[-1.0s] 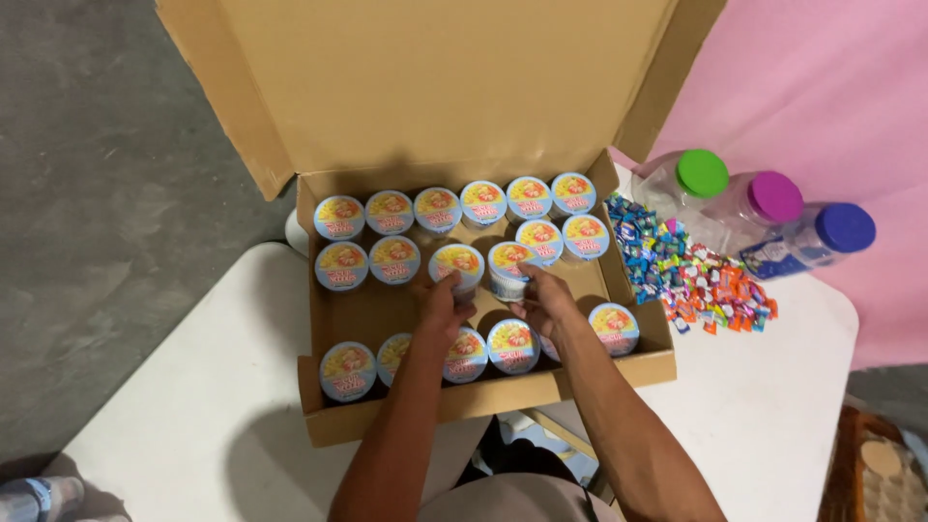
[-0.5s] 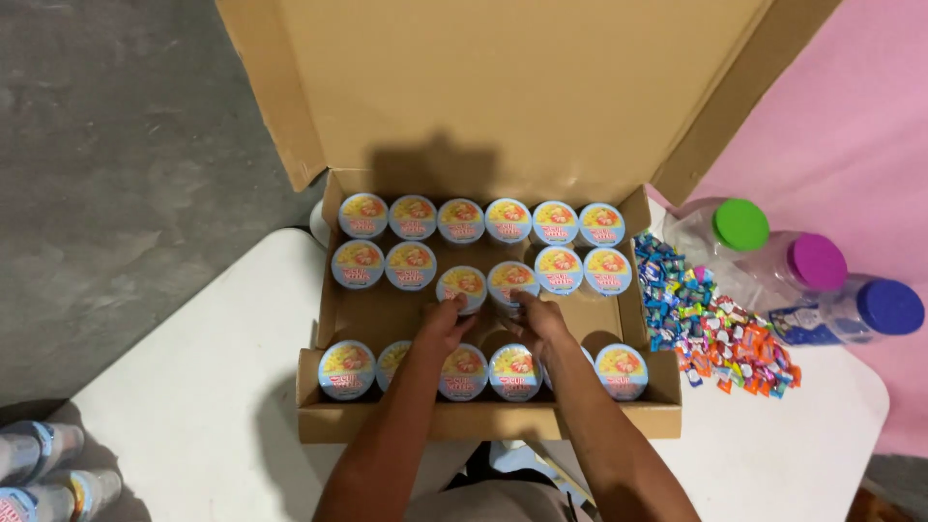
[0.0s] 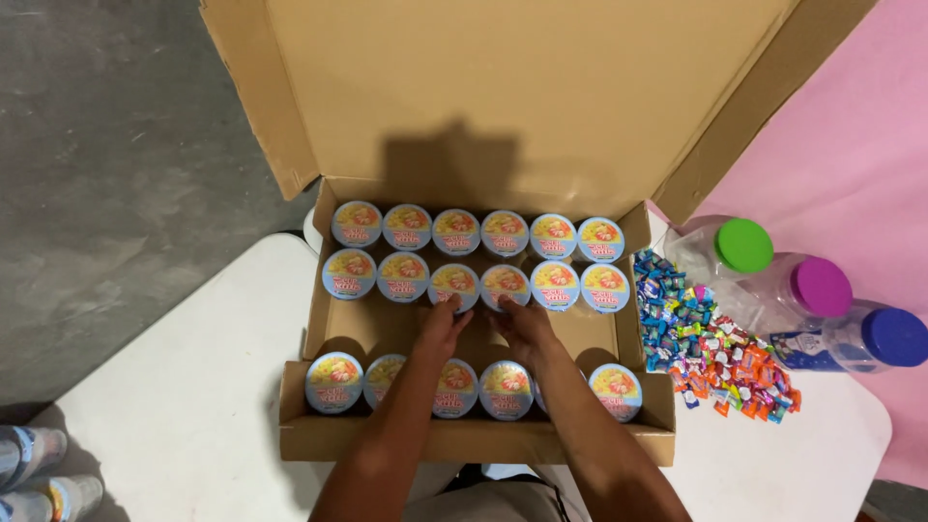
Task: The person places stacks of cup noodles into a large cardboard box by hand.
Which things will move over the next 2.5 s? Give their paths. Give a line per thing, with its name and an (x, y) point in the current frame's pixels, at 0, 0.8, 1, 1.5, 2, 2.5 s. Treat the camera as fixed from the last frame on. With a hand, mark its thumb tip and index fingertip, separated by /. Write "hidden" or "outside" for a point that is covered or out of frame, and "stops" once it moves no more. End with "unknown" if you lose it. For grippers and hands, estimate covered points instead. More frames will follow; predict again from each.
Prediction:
left hand: (458, 296)/(456, 290) (452, 293)/(454, 289) (455, 295)/(458, 292) (454, 288)/(462, 288) (455, 292)/(457, 310) (458, 297)/(458, 315)
right hand: (504, 294)/(502, 289) (505, 297)/(499, 297) (528, 306)/(532, 323) (560, 300)/(555, 311) (578, 300)/(572, 314) (594, 304)/(582, 313)

